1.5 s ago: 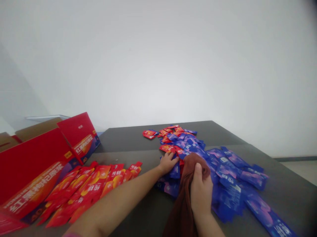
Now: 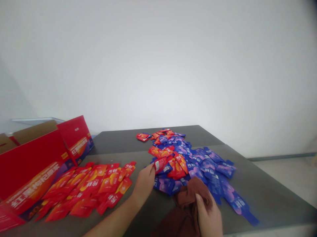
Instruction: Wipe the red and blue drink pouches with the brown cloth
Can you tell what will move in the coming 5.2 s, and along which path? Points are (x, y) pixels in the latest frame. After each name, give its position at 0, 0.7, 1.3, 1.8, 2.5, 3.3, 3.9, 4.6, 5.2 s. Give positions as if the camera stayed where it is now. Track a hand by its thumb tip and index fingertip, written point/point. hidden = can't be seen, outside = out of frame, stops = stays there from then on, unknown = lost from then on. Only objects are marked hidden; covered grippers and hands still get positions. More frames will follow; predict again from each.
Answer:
brown cloth: (187, 204) (186, 213) (184, 213) (155, 224) (172, 203) (175, 203) (174, 200) (173, 200) outside
red drink pouch: (161, 165) (154, 202) (164, 223) outside (60, 211) hidden hidden hidden hidden
red drink pouch: (166, 151) (166, 151) (166, 151) (166, 151) (166, 151) (166, 151) (166, 149) (161, 224) (170, 211)
left hand: (155, 167)/(159, 167) (142, 220)/(152, 206) outside outside (73, 189)/(68, 200) (153, 164)/(155, 158) (166, 154)/(164, 145) (162, 214)/(173, 214) (159, 235)/(161, 223)
right hand: (199, 194)/(201, 189) (189, 194)/(188, 190) (173, 205)/(171, 202) (148, 235)/(153, 208) (168, 203)/(173, 193) (175, 204)/(177, 193) (170, 205)/(173, 191) (168, 198)/(173, 183) (176, 198)/(171, 196)

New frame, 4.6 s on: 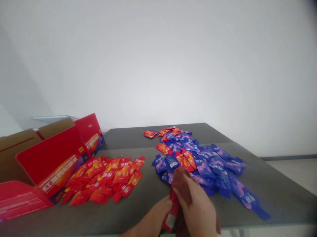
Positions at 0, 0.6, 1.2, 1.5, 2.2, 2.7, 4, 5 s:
brown cloth: (182, 191) (191, 224) (166, 203) (171, 195) (169, 197) (193, 198) (193, 198) (182, 213)
red drink pouch: (172, 211) (180, 200) (145, 214) (142, 208) hidden hidden hidden hidden
red drink pouch: hidden hidden hidden hidden hidden (183, 164) (178, 157) (143, 174)
red drink pouch: hidden hidden hidden hidden hidden (189, 160) (181, 155) (148, 190)
left hand: (173, 201)/(183, 203) (171, 219)/(172, 210) (161, 219)/(167, 219) (138, 226)/(143, 220) unknown
right hand: (178, 188)/(182, 176) (186, 188)/(180, 187) (154, 218)/(156, 196) (167, 188)/(171, 182) (167, 192)/(172, 186) (200, 194)/(199, 191) (204, 194)/(204, 190) (169, 186)/(170, 180)

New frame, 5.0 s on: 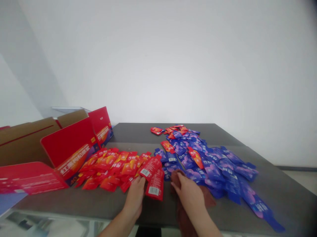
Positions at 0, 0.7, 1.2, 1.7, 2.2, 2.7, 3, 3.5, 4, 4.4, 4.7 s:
brown cloth: (186, 211) (186, 197) (176, 202) (185, 210) (194, 196) (186, 194) (182, 193) (175, 194) (174, 194) (176, 197) (177, 201)
red drink pouch: (151, 169) (154, 177) (161, 191) (160, 200) (176, 208) (163, 184) (150, 207) (134, 199) (86, 163) hidden hidden
red drink pouch: (156, 185) (146, 187) (144, 183) (144, 183) (144, 183) (144, 183) (144, 183) (144, 183) (144, 183) (144, 183) (149, 184)
left hand: (148, 176)/(151, 176) (148, 185)/(152, 178) (153, 197)/(158, 187) (151, 205)/(161, 190) (168, 228)/(165, 224) (160, 226)/(174, 227) (147, 226)/(161, 236) (131, 214)/(142, 215) (86, 159)/(88, 162) (96, 167)/(97, 165) (156, 197)/(159, 182)
right hand: (175, 184)/(176, 178) (184, 196)/(191, 182) (180, 192)/(183, 179) (187, 180)/(187, 176) (180, 191)/(179, 186) unknown

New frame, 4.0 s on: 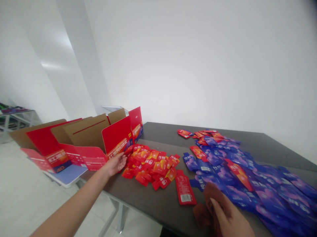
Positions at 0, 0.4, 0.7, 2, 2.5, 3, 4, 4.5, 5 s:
brown cloth: (209, 207) (212, 211) (213, 217) (205, 175) (196, 172) (196, 173) (205, 193) (210, 175) (210, 178)
red drink pouch: (184, 188) (184, 188) (189, 189) (194, 156) (208, 156) (209, 159) (216, 164) (204, 159) (205, 163)
left hand: (126, 150)/(127, 152) (134, 158)/(134, 156) (189, 204)/(191, 188) (188, 158)/(189, 155) (189, 166)/(193, 164) (188, 166)/(192, 164) (201, 175)/(203, 181) (192, 169)/(195, 167) (194, 170)/(198, 170)
right hand: (213, 200)/(214, 196) (216, 200)/(217, 195) (218, 201)/(219, 195) (206, 163)/(213, 154) (189, 175)/(189, 162) (190, 176)/(190, 164) (210, 162)/(204, 158) (207, 172)/(209, 157) (208, 168)/(208, 159)

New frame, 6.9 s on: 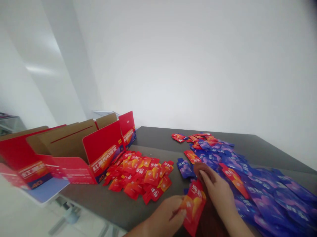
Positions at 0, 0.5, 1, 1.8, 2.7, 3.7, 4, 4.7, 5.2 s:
brown cloth: (206, 191) (200, 199) (202, 200) (213, 186) (203, 192) (216, 192) (199, 175) (209, 208) (197, 182)
red drink pouch: (193, 206) (121, 161) hidden hidden hidden hidden hidden hidden hidden
red drink pouch: (193, 157) (193, 157) (193, 157) (194, 157) (200, 162) (203, 174) (198, 185) (208, 174) (199, 163)
left hand: (185, 207)/(191, 214) (119, 160)/(117, 163) unknown
right hand: (200, 173)/(199, 169) (199, 173)/(197, 170) (202, 171)/(198, 169) (232, 167)/(222, 164) (207, 165)/(203, 163) (214, 169)/(215, 161) (200, 176)/(197, 165) (211, 166)/(206, 162) (197, 179)/(196, 167)

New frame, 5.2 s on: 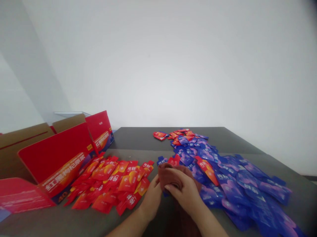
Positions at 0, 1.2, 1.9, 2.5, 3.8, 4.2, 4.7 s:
brown cloth: (173, 180) (181, 193) (181, 190) (188, 184) (171, 186) (170, 192) (166, 188)
red drink pouch: (173, 162) (95, 169) hidden hidden hidden hidden hidden
red drink pouch: (208, 170) (208, 170) (208, 170) (207, 166) (151, 170) (145, 169) (155, 166)
left hand: (170, 179)/(172, 172) (92, 180)/(93, 180) (150, 166)/(157, 154) (202, 157)/(201, 158) (146, 163)/(147, 159) (144, 162)/(145, 161) (158, 167)/(161, 172)
right hand: (173, 178)/(173, 165) (178, 168)/(178, 164) (158, 193)/(159, 189) (155, 198)/(156, 183) (174, 194)/(163, 188) (167, 197)/(157, 200) (161, 201)/(152, 193)

